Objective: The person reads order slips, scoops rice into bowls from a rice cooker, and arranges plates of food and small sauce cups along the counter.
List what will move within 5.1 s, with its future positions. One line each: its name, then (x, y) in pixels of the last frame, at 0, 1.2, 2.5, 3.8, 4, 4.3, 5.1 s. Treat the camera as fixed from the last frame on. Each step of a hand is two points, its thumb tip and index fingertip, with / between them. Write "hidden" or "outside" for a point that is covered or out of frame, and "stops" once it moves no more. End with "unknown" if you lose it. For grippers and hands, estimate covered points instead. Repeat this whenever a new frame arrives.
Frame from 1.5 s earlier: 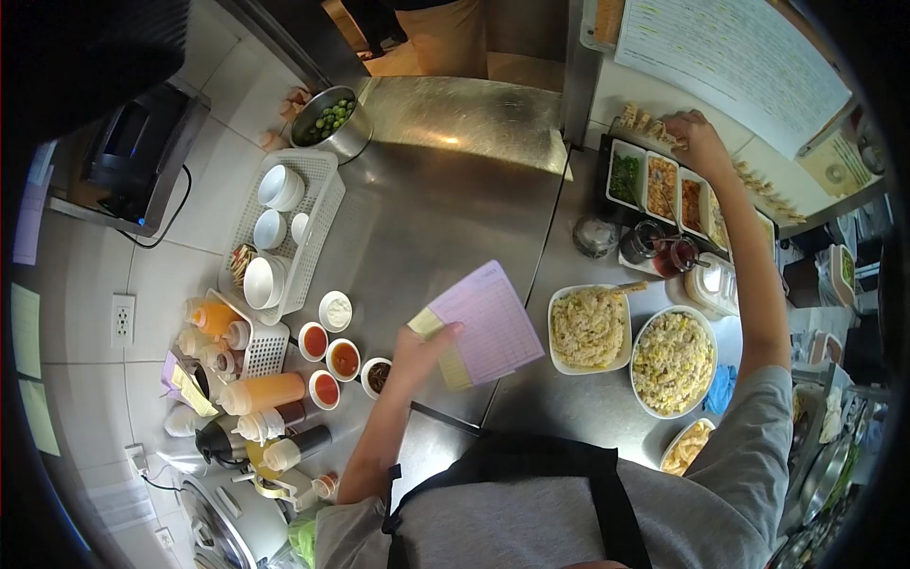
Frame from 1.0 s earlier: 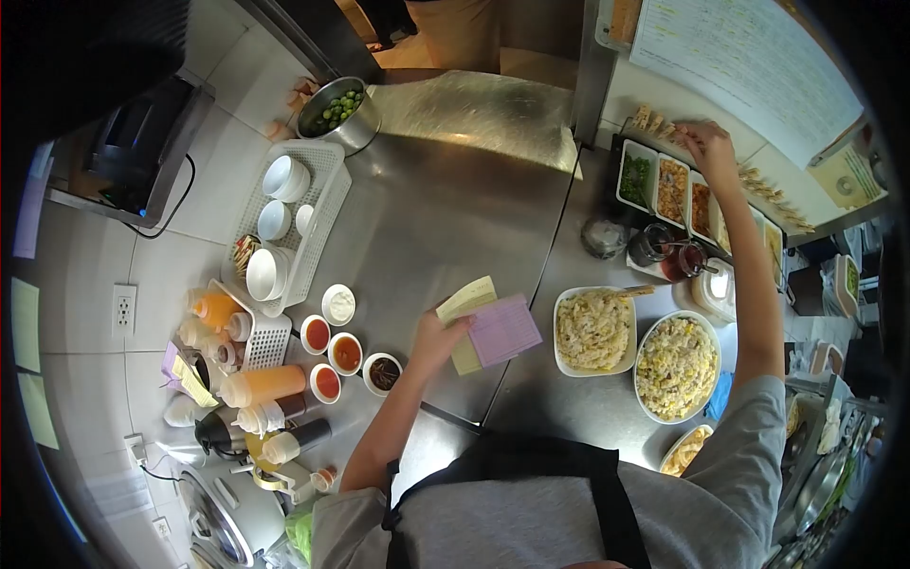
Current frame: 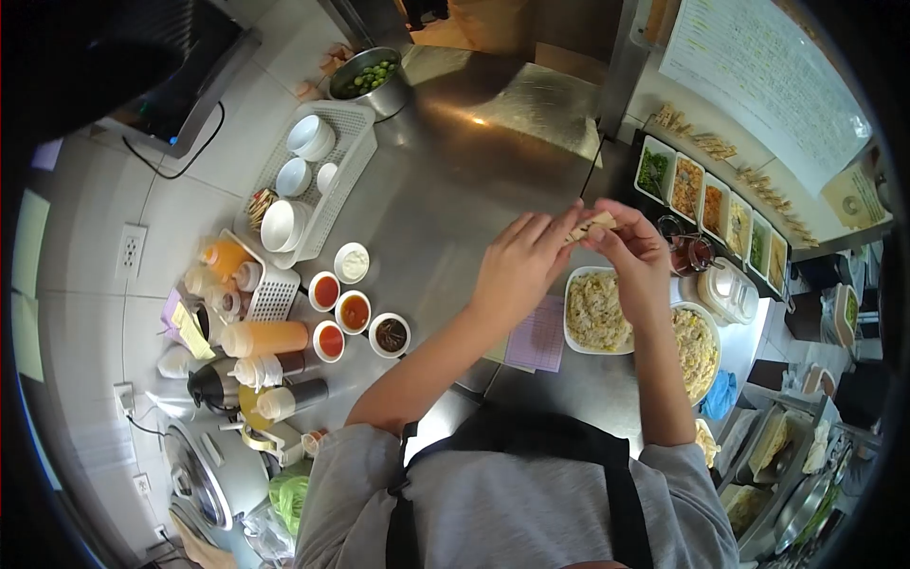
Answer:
purple order slip: (536, 337) (536, 337) (536, 337) (507, 310) (498, 371) (414, 439) (309, 559)
yellow order slip: (498, 349) (498, 349) (498, 349) (460, 342) (455, 366) (376, 452) outside
wooden clothespin: (590, 226) (566, 294) (583, 324) (714, 149) hidden hidden hidden
left hand: (565, 252)/(575, 208) (548, 313)/(556, 293) (549, 328)/(563, 326) (487, 317)/(485, 292) (470, 361)/(466, 327) (392, 439)/(379, 402) outside
right hand: (599, 232)/(597, 211) (584, 294)/(568, 253) (610, 316)/(602, 300) (702, 142)/(707, 115) (557, 332)/(554, 267) (431, 445)/(417, 390) (301, 558)/(302, 548)

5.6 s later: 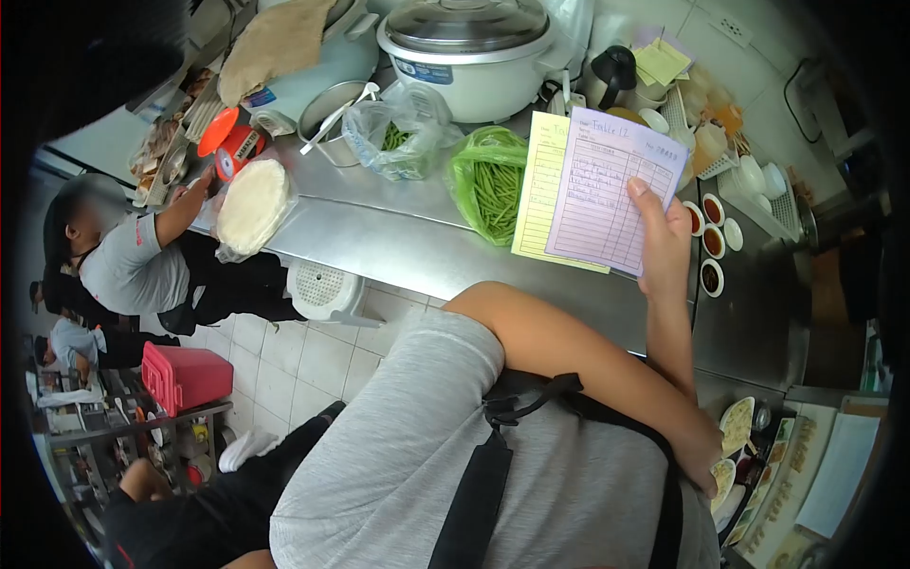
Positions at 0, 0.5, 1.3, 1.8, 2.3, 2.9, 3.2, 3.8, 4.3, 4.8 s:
purple order slip: (614, 192) (641, 199) (631, 204) (625, 206) (614, 204) (508, 250) (496, 285) (413, 324) (236, 428) (172, 440)
yellow order slip: (542, 192) (565, 193) (548, 203) (536, 207) (519, 209) (429, 331) (431, 397) (368, 466) (236, 504) (203, 522)
left hand: (698, 497)/(689, 465) (705, 527)/(716, 501) (702, 519)/(709, 500) (692, 522)/(703, 502) (546, 400)/(562, 380) (485, 380)/(418, 323) (491, 427)/(397, 403) (406, 493)/(306, 501) (262, 522)/(220, 521) (212, 531)/(198, 542)
right hand: (637, 182)/(619, 174) (678, 199)/(650, 182) (674, 208)/(644, 186) (668, 211)/(639, 185) (657, 208)/(619, 182) (553, 236)/(503, 225) (540, 261)/(491, 265) (437, 311)/(415, 311) (222, 427)/(226, 420) (156, 436)/(160, 434)

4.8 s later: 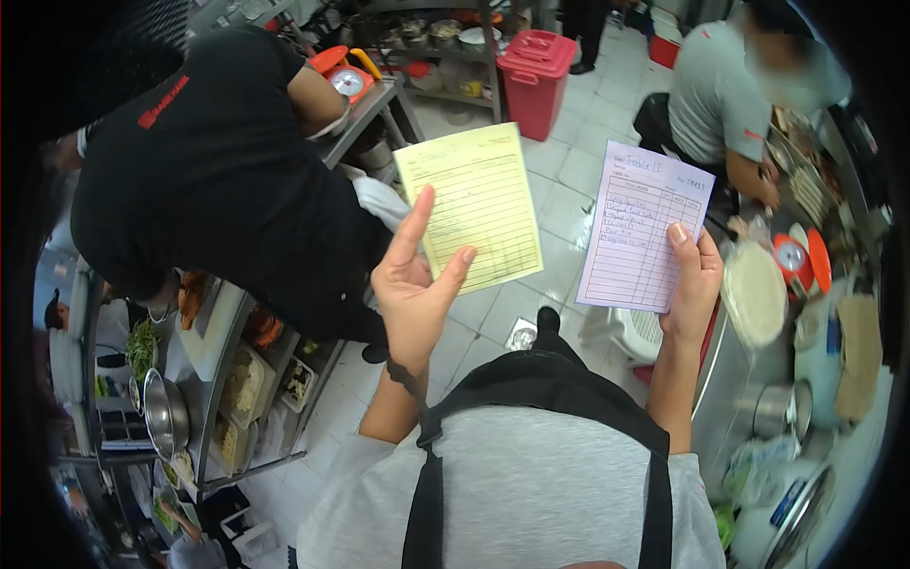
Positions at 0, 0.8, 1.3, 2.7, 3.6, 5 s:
purple order slip: (644, 228) (406, 22) (245, 9) (90, 119) (94, 110) (97, 106)
yellow order slip: (471, 208) (347, 142) (294, 113) (302, 179) (287, 170) (296, 149)
left hand: (470, 251)/(431, 191) (346, 157)/(320, 148) (298, 132)/(279, 118) (306, 189)/(286, 199) (304, 175)/(280, 183) (311, 153)/(289, 155)
right hand: (679, 225)/(666, 217) (419, 4)/(413, 8) outside (91, 104)/(98, 103) (99, 100)/(94, 101) (209, 83)/(203, 94)

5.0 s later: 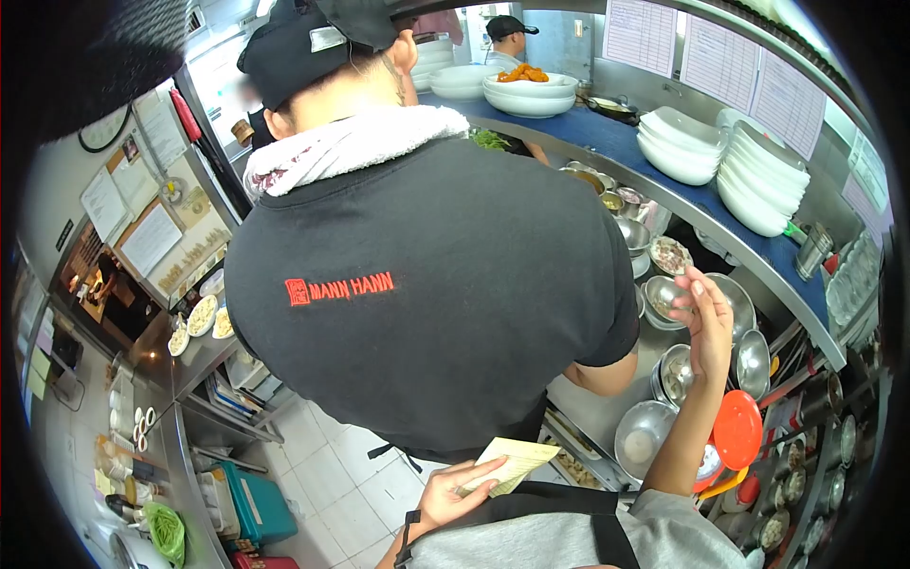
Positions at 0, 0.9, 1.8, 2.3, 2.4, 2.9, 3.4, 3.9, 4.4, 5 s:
yellow order slip: (512, 464) (531, 469) (334, 495) (251, 455) (235, 452) (184, 442) (120, 420) hidden hidden hidden
left hand: (494, 484)/(501, 458) (522, 495)/(535, 468) (334, 517)/(315, 503) (289, 513)/(269, 494) (283, 514)/(268, 502) (178, 456)/(170, 448) (117, 424)/(111, 415) unknown
right hand: (698, 284)/(687, 269) (765, 317)/(757, 294) (350, 510)/(345, 447) (261, 455)/(245, 422) (238, 449)/(223, 421) (184, 431)/(179, 420) (163, 420)/(155, 412) (149, 399)/(144, 397) (147, 395)/(142, 395) (151, 405)/(154, 405)

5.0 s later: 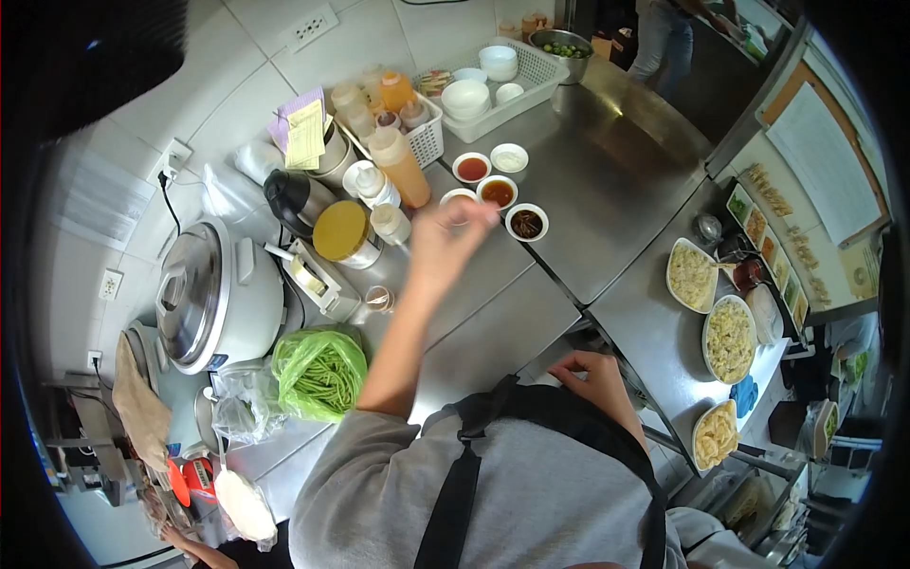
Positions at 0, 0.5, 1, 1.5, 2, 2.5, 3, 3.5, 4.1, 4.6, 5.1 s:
small white sauce cup: (358, 176) (358, 176) (358, 176) (358, 176) (340, 166) (316, 153) (374, 232) (510, 216) (612, 258) (603, 269) (611, 255)
large squeeze bottle of brown sauce: (373, 83) (373, 83) (373, 83) (373, 83) (373, 83) (373, 83) (373, 76) outside (746, 179) (750, 166) (772, 180)
left hand: (488, 219)/(493, 214) (465, 320)/(467, 313) (436, 327)/(434, 326) (328, 210)/(324, 202) (359, 192)/(354, 196) (313, 163)/(311, 166) (377, 277)/(368, 267) (502, 255)/(497, 244) (599, 288)/(598, 280) (587, 302)/(592, 287) (597, 283)/(597, 275)
right hand: (558, 369)/(561, 367) (498, 280)/(497, 272) (425, 110)/(416, 104) (444, 98)/(438, 93) (598, 155)/(593, 149) (401, 68)/(397, 59) (371, 81)/(368, 61) (548, 22)/outside (729, 186)/(743, 161) (734, 177)/(741, 144) (765, 185)/(770, 155)

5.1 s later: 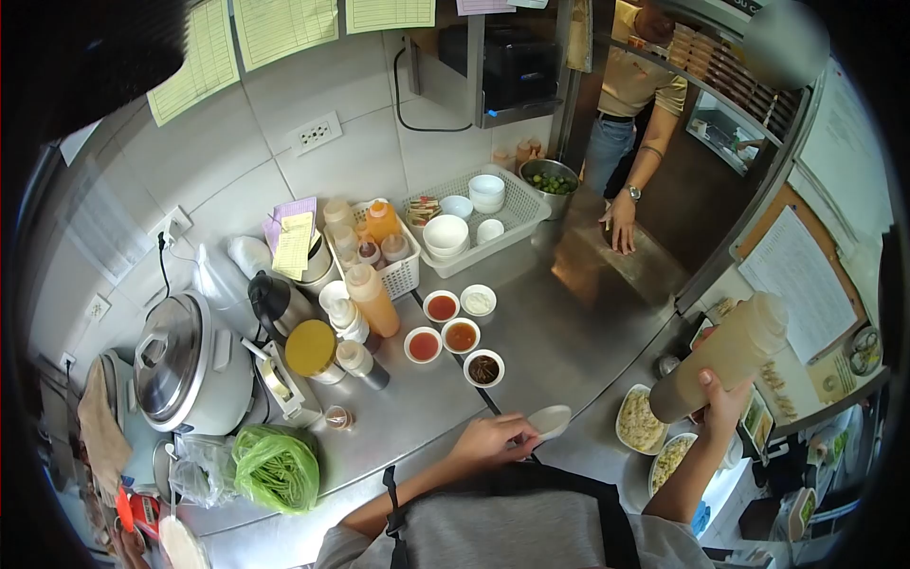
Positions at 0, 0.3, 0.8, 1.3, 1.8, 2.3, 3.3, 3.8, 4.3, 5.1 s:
small white sauce cup: (547, 422) (544, 367) (503, 324) stops
large squeeze bottle of brown sauce: (718, 357) (680, 364) (600, 332) (540, 327) (549, 316) (561, 320) (403, 136) (399, 161) (395, 193) hidden
white dish of fried shrimp: hidden hidden (249, 522) (249, 522) (249, 522) (249, 522) (251, 522) (250, 491) (252, 442) (633, 307)
left hand: (531, 445)/(532, 438) (541, 391)/(538, 383) (504, 346)/(500, 341) (427, 459)/(429, 445) (419, 487)/(415, 474) (406, 487)/(402, 479) (259, 549)/(258, 548) unknown
right hand: (704, 371)/(723, 328) (689, 370)/(713, 329) (607, 354)/(619, 317) (560, 346)/(553, 315) (557, 318)/(548, 309) (561, 313)/(556, 311) (377, 161)/(392, 134) unknown

